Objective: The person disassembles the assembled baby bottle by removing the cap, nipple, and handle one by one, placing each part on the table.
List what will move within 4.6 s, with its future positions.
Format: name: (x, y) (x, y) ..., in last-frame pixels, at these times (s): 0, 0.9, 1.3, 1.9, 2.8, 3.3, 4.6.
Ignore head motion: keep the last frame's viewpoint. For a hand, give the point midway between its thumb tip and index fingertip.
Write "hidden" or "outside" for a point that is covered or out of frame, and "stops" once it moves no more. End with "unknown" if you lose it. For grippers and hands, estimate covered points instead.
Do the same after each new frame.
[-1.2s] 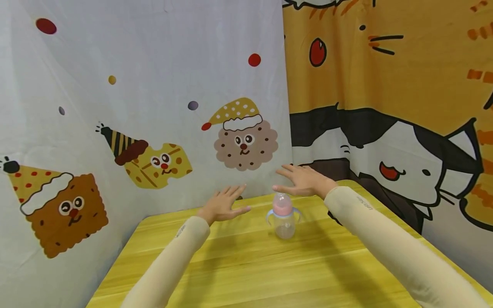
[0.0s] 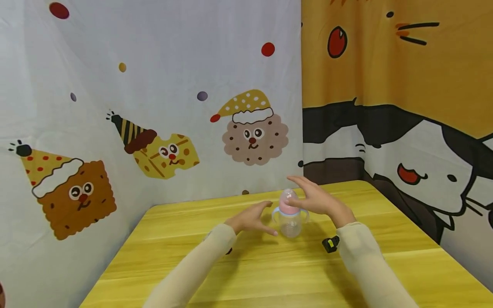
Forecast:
clear baby bottle with blue handles: (290, 224) (291, 223) (291, 223) (287, 221) (270, 212) (264, 210) (265, 207)
clear dome bottle cap: (289, 197) (289, 197) (289, 196) (287, 194) (272, 184) (267, 180) (275, 185)
pink nipple ring with weighted straw: (289, 207) (289, 207) (289, 207) (287, 205) (272, 193) (266, 191) (270, 194)
left hand: (277, 218) (290, 217) (294, 220) (290, 218) (272, 211) (266, 210) (268, 210)
right hand: (289, 190) (286, 190) (293, 187) (293, 186) (288, 186) (287, 182) (272, 189)

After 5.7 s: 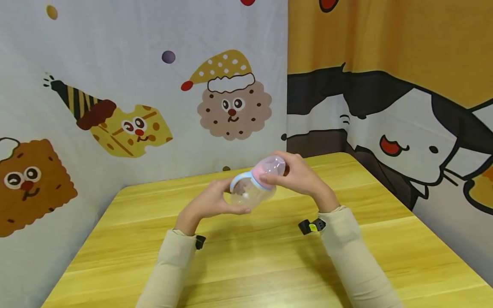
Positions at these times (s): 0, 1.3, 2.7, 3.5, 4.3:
clear baby bottle with blue handles: (249, 192) (251, 189) (240, 182) (235, 176) (232, 175)
clear dome bottle cap: (272, 168) (278, 164) (291, 154) (292, 153) (287, 158)
pink nipple ring with weighted straw: (263, 176) (270, 172) (261, 168) (253, 161) (250, 159)
left hand: (251, 199) (250, 198) (239, 193) (234, 188) (230, 185)
right hand: (265, 174) (274, 165) (286, 153) (291, 151) (286, 159)

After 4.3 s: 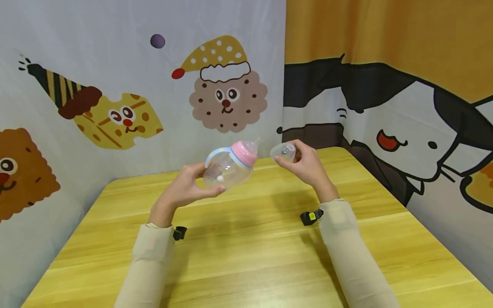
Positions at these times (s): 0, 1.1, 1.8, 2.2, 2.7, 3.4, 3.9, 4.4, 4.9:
clear baby bottle with blue handles: (226, 169) (222, 169) (222, 169) (222, 170) (223, 170) (226, 173) (230, 175) (232, 177) (234, 179)
clear dome bottle cap: (283, 153) (283, 178) (281, 182) (281, 183) (281, 181) (279, 187) stops
pink nipple ring with weighted straw: (244, 153) (240, 153) (242, 152) (241, 153) (243, 153) (246, 158) (251, 162) (255, 165) (257, 166)
left hand: (223, 181) (220, 180) (219, 182) (219, 181) (219, 182) (222, 184) (226, 186) (228, 187) (231, 188)
right hand: (282, 154) (285, 176) (283, 180) (284, 181) (285, 179) (283, 144) (264, 158) (255, 163) (256, 167)

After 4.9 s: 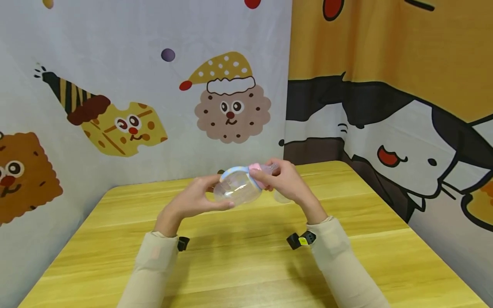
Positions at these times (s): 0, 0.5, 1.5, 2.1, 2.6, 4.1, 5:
right hand: (259, 176) (256, 177) (252, 171) (258, 161) (258, 166) (254, 177) (256, 177)

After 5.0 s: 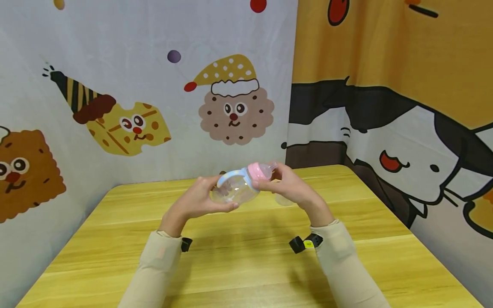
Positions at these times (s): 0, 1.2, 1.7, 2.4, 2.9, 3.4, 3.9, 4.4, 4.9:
clear baby bottle with blue handles: (235, 188) (236, 187) (236, 187) (234, 186) (230, 185) (223, 180) stops
pink nipple ring with weighted straw: (258, 175) (275, 157) (283, 148) (290, 141) (292, 141) (285, 146) (284, 153) (277, 164) (268, 173)
left hand: (236, 197) (236, 198) (236, 198) (233, 198) (231, 195) (223, 191) stops
right hand: (259, 179) (274, 161) (283, 154) (288, 144) (291, 145) (286, 150) (284, 157) (278, 166) (270, 175)

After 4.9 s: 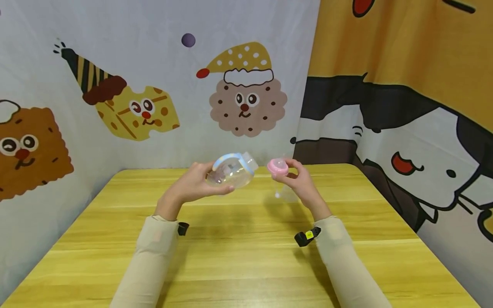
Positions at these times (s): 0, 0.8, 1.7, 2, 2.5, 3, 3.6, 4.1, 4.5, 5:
pink nipple ring with weighted straw: (278, 168) (270, 177) (269, 187) (272, 179) (269, 176) (266, 179) (269, 183) stops
right hand: (280, 170) (272, 178) (271, 190) (274, 181) (269, 178) (269, 181) (272, 186) (273, 179) (271, 170) (267, 167)

